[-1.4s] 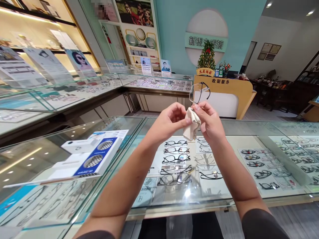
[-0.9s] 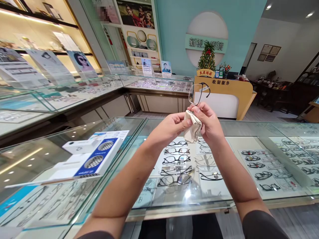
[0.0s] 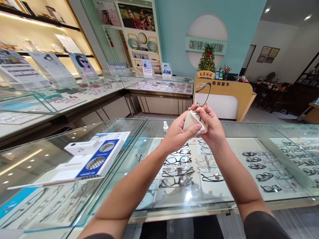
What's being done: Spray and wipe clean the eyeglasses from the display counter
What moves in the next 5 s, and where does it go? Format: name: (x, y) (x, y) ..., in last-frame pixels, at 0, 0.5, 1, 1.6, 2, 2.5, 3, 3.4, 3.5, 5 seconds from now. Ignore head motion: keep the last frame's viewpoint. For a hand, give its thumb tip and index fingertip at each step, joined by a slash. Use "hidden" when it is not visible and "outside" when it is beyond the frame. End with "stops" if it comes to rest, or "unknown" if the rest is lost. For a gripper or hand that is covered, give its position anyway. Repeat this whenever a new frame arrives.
cream cleaning cloth: (194, 123) (194, 122) (195, 123) (189, 125) (189, 120) (191, 123) (193, 123) (192, 121) (189, 120) (152, 132)
left hand: (204, 124)/(201, 117) (206, 129)/(200, 123) (206, 130)/(202, 125) (202, 123)/(197, 121) (202, 121)/(196, 119) (199, 119)/(199, 119) (195, 114)/(195, 124) (202, 119)/(200, 115) (199, 117)/(198, 113) (156, 130)/(150, 130)
right hand: (200, 107)/(199, 112) (201, 107)/(202, 111) (201, 106)/(203, 110) (195, 109)/(196, 115) (196, 113)/(198, 117) (197, 111)/(196, 117) (195, 107)/(195, 113) (196, 106)/(197, 113) (195, 108)/(195, 114) (201, 104)/(202, 113)

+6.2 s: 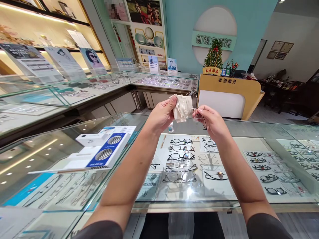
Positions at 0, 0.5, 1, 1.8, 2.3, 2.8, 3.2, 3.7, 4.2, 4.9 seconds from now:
black half-rim eyeglasses: (195, 110) (191, 111) (190, 112) (188, 113) (198, 110) (204, 118) (210, 118) (206, 120) (193, 101) (197, 99)
cream cleaning cloth: (182, 108) (183, 109) (184, 111) (182, 109) (157, 121) (158, 137) hidden hidden hidden hidden
left hand: (178, 94)/(184, 104) (183, 97)/(187, 106) (190, 101)/(186, 107) (182, 95)/(185, 108) (166, 116)/(156, 119) (161, 127)/(157, 125) (196, 127)/(187, 94) (205, 130)/(195, 101) (184, 109)/(167, 87) (178, 102)/(173, 91)
right hand: (195, 108)/(198, 114) (187, 115)/(190, 120) (185, 118)/(190, 123) (184, 119)/(190, 124) (200, 111)/(204, 117) (206, 118)/(211, 126) (211, 118)/(216, 128) (209, 121)/(213, 131) (205, 112)/(213, 101) (215, 104)/(217, 95)

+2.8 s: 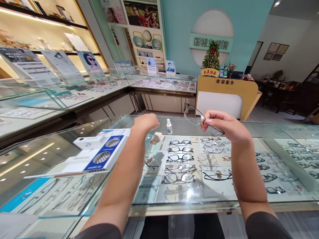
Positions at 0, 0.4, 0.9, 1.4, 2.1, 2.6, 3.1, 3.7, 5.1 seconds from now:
black half-rim eyeglasses: (201, 119) (207, 118) (203, 120) (190, 102) (194, 101) (196, 99) (193, 101) stops
left hand: (159, 129)/(156, 127) (193, 127)/(184, 95) (202, 131)/(192, 102) (181, 111)/(164, 89) (175, 103)/(170, 93) (185, 110)/(176, 91) (183, 109)/(170, 88) (177, 107)/(166, 87) (183, 105)/(169, 94)
right hand: (203, 119)/(208, 127) (208, 118)/(213, 128) (206, 122)/(210, 131) (201, 113)/(209, 102) (212, 105)/(214, 96) (214, 106)/(217, 90) (207, 109)/(207, 95) (205, 108)/(208, 95) (205, 108)/(211, 94)

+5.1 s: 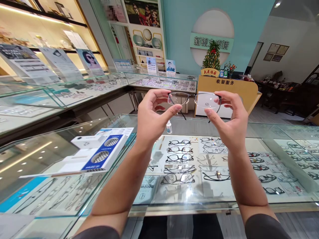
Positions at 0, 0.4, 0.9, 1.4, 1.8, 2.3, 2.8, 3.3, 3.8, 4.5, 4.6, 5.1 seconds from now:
black half-rim eyeglasses: (193, 101) (192, 99) (193, 102) (192, 98) (187, 96) (188, 98) (190, 99) (191, 100) (192, 101) (191, 102) (191, 101) (195, 102)
left hand: (184, 105)/(170, 94) (184, 106)/(165, 91) (190, 110)/(168, 94) (183, 104)/(168, 88) (185, 108)/(160, 84) (185, 107)/(155, 88) (186, 108)/(159, 88) (188, 108)/(161, 88) (188, 109)/(162, 88) (187, 108)/(165, 90) (187, 108)/(167, 89) (188, 107)/(177, 95)
right hand: (205, 109)/(212, 94) (206, 109)/(209, 95) (207, 109)/(206, 95) (207, 106)/(211, 90) (204, 110)/(208, 89) (207, 106)/(211, 84) (219, 99)/(210, 94) (220, 100)/(208, 93) (220, 97)/(216, 99) (212, 99)/(212, 101) (215, 98)/(214, 101) (220, 98)/(218, 100)

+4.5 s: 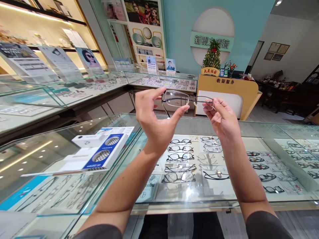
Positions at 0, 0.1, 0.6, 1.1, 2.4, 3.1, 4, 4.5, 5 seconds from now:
black half-rim eyeglasses: (192, 101) (192, 100) (196, 101) (191, 102) (187, 133) (211, 152) (213, 162) stops
thin round metal eyeglasses: hidden hidden hidden hidden hidden hidden hidden (217, 150) (188, 131)
left hand: (188, 107)/(166, 89) (188, 107)/(168, 88) (189, 106)/(178, 94) (189, 110)/(158, 83) unknown
right hand: (213, 98)/(212, 100) (216, 97)/(215, 100) (221, 97)/(219, 99) (212, 97)/(211, 99) (191, 131)/(183, 127) (214, 150)/(214, 153) (211, 152)/(213, 155) (213, 154)/(213, 157) (192, 143)/(187, 136)

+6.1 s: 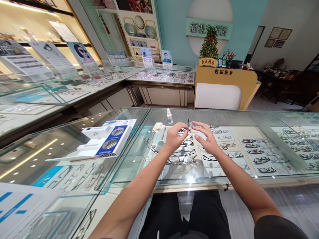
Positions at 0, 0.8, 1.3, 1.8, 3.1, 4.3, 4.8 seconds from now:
small white spray bottle: (169, 117) (169, 117) (169, 117) (169, 117) (175, 98) (177, 110) (180, 114)
thin round metal eyeglasses: (189, 127) (204, 126) (200, 121) (183, 121) (202, 102) (188, 103) (196, 101)
left hand: (188, 128)/(188, 130) (191, 133)/(192, 135) (187, 128)/(188, 127) (187, 118)/(185, 119) (175, 89)/(181, 90) (182, 98)/(176, 119) (192, 108)/(178, 122)
right hand: (194, 134)/(189, 128) (204, 124)/(204, 127) (202, 125)/(203, 128) (188, 125)/(190, 129) (202, 97)/(203, 100) (184, 110)/(190, 117) (194, 102)/(198, 108)

